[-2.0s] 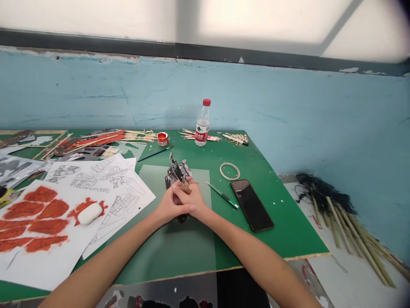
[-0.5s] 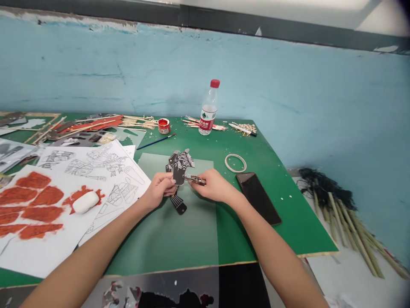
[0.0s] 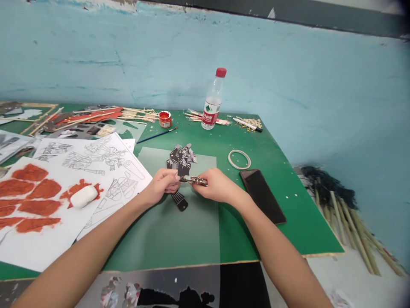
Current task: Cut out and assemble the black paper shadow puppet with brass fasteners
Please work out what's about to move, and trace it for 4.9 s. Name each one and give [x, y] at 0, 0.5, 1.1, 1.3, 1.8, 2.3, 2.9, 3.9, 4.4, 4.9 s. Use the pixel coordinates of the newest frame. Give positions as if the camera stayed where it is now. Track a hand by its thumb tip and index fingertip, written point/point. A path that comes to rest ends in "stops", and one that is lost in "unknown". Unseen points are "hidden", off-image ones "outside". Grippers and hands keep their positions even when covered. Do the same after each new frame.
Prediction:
metal hole punch pliers: [199, 181] [198, 180] [199, 181] [199, 181] [198, 181] [198, 181] [195, 179] [188, 180] [186, 184] [196, 169]
black paper puppet piece with white back: [181, 174] [182, 174] [183, 174] [183, 174] [183, 173] [183, 173] [183, 170] [178, 166] [172, 167] [173, 167]
left hand: [182, 177]/[167, 183] [184, 177]/[168, 183] [185, 175]/[168, 185] [185, 175]/[168, 185] [185, 176]/[169, 185] [184, 175]/[169, 185] [179, 170]/[170, 181] [171, 157]/[195, 165] [177, 159]/[193, 163] [179, 161]/[191, 156]
right hand: [196, 186]/[208, 189] [198, 185]/[207, 191] [198, 186]/[207, 191] [198, 186]/[208, 190] [197, 186]/[206, 193] [197, 186]/[206, 193] [193, 182]/[199, 191] [185, 181]/[186, 187] [192, 184]/[193, 185] [181, 172]/[185, 178]

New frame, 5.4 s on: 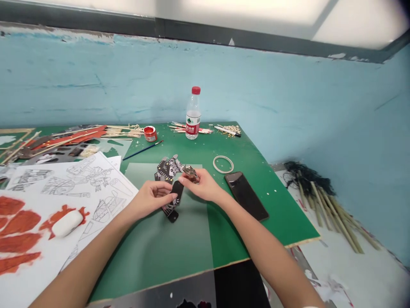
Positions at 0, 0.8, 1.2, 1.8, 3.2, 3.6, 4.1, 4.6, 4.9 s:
metal hole punch pliers: [191, 174] [186, 177] stops
black paper puppet piece with white back: [177, 192] [170, 187] [169, 186] [172, 189] stops
left hand: [180, 195]/[177, 194] [175, 183]/[175, 189] [174, 183]/[175, 187] [178, 185]/[176, 192] stops
right hand: [178, 178]/[184, 184] [187, 170]/[197, 189] [186, 170]/[197, 190] [186, 172]/[195, 192] [189, 172]/[194, 192] [189, 172]/[194, 192] [189, 172]/[193, 192] [189, 172]/[193, 191] [188, 172]/[192, 189]

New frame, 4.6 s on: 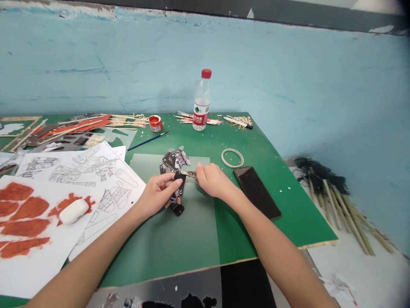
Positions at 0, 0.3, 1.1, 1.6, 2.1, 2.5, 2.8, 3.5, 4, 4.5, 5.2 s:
metal hole punch pliers: [192, 174] [190, 173] [195, 164] [188, 169] [195, 172] [197, 169] [192, 169] stops
black paper puppet piece with white back: [179, 183] [177, 183] [177, 182] [177, 178] [177, 175] [171, 175] [169, 173] [171, 177] [171, 180] stops
green craft knife: hidden hidden hidden hidden hidden hidden [221, 178] [196, 166] [194, 174] stops
left hand: [184, 179]/[186, 182] [183, 179]/[184, 183] [182, 179]/[184, 183] [169, 178]/[182, 170] [174, 181]/[179, 165] [179, 173]/[177, 173] [176, 171]/[174, 177] [174, 174]/[174, 182] [174, 175]/[172, 185] stops
right hand: [196, 165]/[200, 185] [195, 165]/[199, 182] [199, 160]/[202, 170] [192, 166]/[188, 174] [187, 176]/[184, 177] [212, 159]/[211, 160] [226, 184]/[230, 185] [200, 161]/[206, 174] [196, 175]/[194, 178] [195, 177]/[196, 183] [195, 177]/[195, 182]

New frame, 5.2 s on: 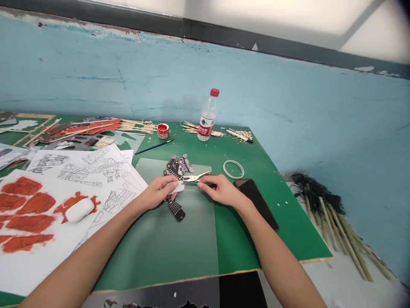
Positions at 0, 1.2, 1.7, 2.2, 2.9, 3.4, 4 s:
black paper puppet piece with white back: [177, 187] [178, 186] [178, 186] [178, 186] [178, 186] [179, 190] [179, 197]
green craft knife: [197, 184] [196, 184] [196, 185] [196, 184] [197, 185] [197, 188] [194, 192]
left hand: [180, 183]/[176, 193] [180, 181]/[175, 194] [181, 182]/[176, 193] [181, 181]/[176, 192] [180, 182]/[175, 194] [181, 186]/[176, 196] [181, 195]/[175, 202]

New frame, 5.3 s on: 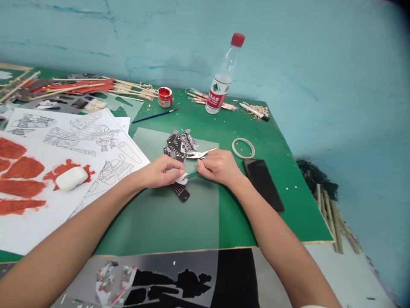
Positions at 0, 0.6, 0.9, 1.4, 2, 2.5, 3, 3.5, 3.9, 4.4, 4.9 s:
black paper puppet piece with white back: [181, 178] [182, 176] [183, 166] [181, 156] [182, 155] [180, 154] [179, 159] [180, 168] stops
green craft knife: [195, 174] [196, 173] [199, 165] [197, 157] [197, 157] [196, 158] [203, 153] [202, 172] stops
left hand: [186, 175]/[178, 182] [185, 173]/[177, 181] [186, 162]/[179, 172] [182, 151]/[181, 158] [181, 151]/[178, 159] [182, 149]/[179, 157] [184, 160]/[180, 165] [187, 171]/[182, 175] [187, 172]/[181, 177] [188, 170]/[182, 176] [188, 170]/[185, 174]
right hand: [198, 159]/[210, 173] [201, 160]/[210, 173] [203, 157]/[212, 169] [200, 160]/[202, 166] [203, 160]/[207, 172] [198, 160]/[201, 172] [210, 153]/[202, 153] [207, 175]/[201, 173] [205, 175]/[200, 172] stops

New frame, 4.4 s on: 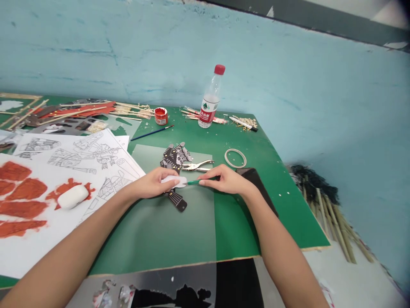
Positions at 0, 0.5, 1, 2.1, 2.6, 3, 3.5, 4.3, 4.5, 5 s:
black paper puppet piece with white back: [177, 181] [177, 181] [176, 181] [176, 177] [174, 186] [175, 175] [179, 165] [178, 167] stops
green craft knife: [196, 181] [195, 181] [196, 181] [200, 170] [191, 177] [195, 170] [195, 164] [196, 172] stops
left hand: [183, 182]/[178, 188] [182, 182]/[180, 186] [182, 182]/[179, 187] [182, 176]/[176, 183] [181, 188]/[176, 192] [178, 171]/[177, 180] [187, 172]/[185, 181] [187, 175]/[184, 184] stops
right hand: [199, 184]/[195, 182] [199, 183]/[195, 181] [200, 183]/[196, 180] [204, 171]/[212, 181] [182, 188]/[182, 183] [184, 177]/[189, 182] [186, 170]/[188, 177] [188, 178]/[185, 176] [187, 176]/[187, 179] [186, 176]/[186, 180]

